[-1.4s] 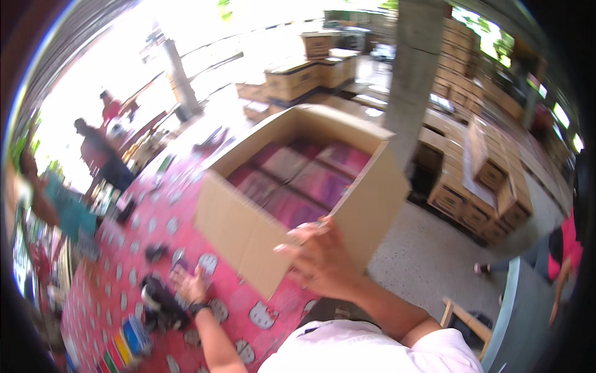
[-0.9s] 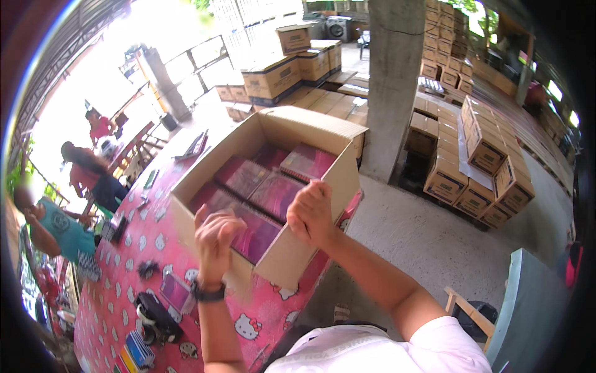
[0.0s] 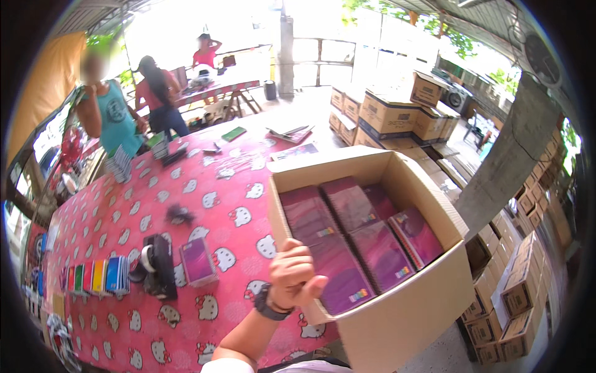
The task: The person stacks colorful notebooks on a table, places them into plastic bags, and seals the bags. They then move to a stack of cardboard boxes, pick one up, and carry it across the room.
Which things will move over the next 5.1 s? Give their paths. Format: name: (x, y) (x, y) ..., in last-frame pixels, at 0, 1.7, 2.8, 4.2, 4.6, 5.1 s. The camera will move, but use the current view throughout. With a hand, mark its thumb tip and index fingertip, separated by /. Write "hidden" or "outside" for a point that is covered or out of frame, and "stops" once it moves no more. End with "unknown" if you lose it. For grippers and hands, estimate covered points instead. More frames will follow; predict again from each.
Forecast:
left hand: (327, 272)/(301, 278) (488, 317)/(492, 309) (511, 360)/(510, 359) (536, 295)/(535, 297) (545, 262)/(544, 263) (541, 235)/(540, 237)
right hand: (347, 321)/(354, 310) (462, 372)/outside unknown

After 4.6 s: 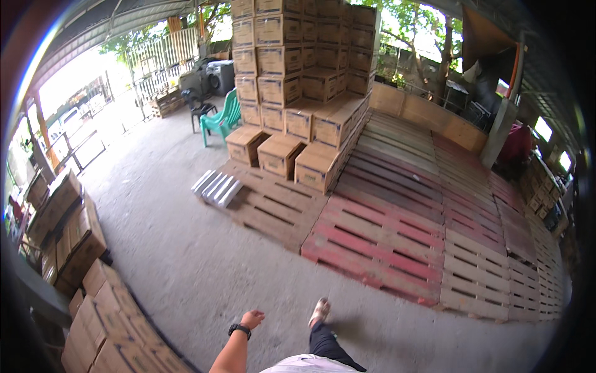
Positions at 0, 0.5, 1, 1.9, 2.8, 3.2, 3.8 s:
left hand: (264, 317)/(262, 316) (266, 231)/(266, 234) (298, 131)/(299, 134) (313, 84)/(305, 89) (343, 28)/(335, 24) (341, 28)/(333, 23) (337, 27)/(332, 23)
right hand: outside (369, 162)/(369, 165) (357, 110)/(357, 112) (334, 64)/(332, 64) outside (342, 2)/(342, 1) (379, 22)/(378, 23)

